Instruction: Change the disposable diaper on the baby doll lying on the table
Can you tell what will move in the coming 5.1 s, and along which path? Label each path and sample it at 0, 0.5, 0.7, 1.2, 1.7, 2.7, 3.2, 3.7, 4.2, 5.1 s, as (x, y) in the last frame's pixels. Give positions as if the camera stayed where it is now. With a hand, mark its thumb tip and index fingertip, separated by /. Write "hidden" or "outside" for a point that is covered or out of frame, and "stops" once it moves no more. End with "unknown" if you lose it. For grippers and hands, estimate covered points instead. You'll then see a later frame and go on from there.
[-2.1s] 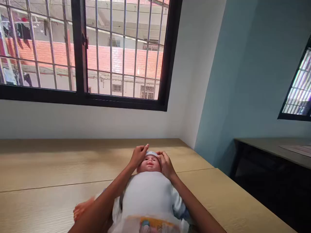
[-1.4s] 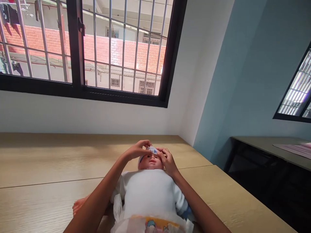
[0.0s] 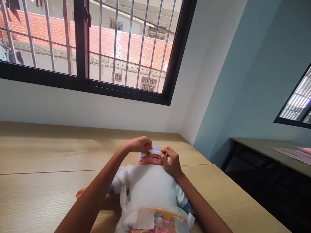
left hand: (151, 157)/(149, 154) (155, 149)/(149, 148) (154, 144)/(149, 147) (152, 143)/(148, 145) (147, 150)/(146, 149) (143, 154)/(147, 149) (144, 154)/(144, 150) stops
right hand: (163, 156)/(159, 157) (162, 150)/(160, 151) (161, 146)/(160, 145) (168, 145)/(166, 147) (163, 151)/(161, 149) (164, 151)/(161, 149) (164, 151)/(162, 149) (165, 151)/(164, 147) (163, 151)/(162, 149) (163, 151)/(162, 149)

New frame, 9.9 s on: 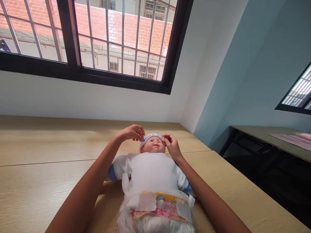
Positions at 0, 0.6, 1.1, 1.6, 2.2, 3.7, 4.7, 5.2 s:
right hand: (164, 139)/(163, 137) (164, 139)/(163, 137) (164, 139)/(163, 137) (164, 139)/(163, 137) (164, 140)/(163, 138) (163, 139)/(164, 146) unknown

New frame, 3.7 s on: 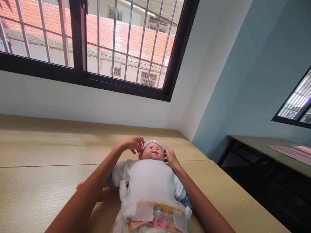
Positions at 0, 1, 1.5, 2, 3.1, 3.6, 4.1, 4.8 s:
left hand: (142, 153)/(144, 147) (145, 150)/(148, 145) (146, 151)/(148, 147) (149, 149)/(148, 147) (142, 149)/(143, 149) (146, 149)/(144, 147) (145, 148)/(142, 148) (142, 150)/(141, 150)

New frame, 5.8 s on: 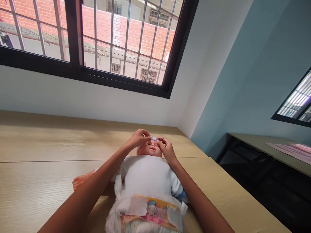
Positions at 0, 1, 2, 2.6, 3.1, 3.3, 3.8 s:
baby doll in white outfit: (147, 179) (147, 179) (147, 179) (147, 179) (147, 179) (147, 179) (141, 185)
blue and white doll cap: (154, 138) (153, 138) (155, 138) (156, 140) (162, 152) stops
right hand: (157, 141)/(156, 140) (158, 139)/(156, 141) (157, 140)/(157, 140) (168, 147)/(169, 148) (210, 187)/(209, 188) (197, 199)/(195, 198) (172, 212)/(166, 209)

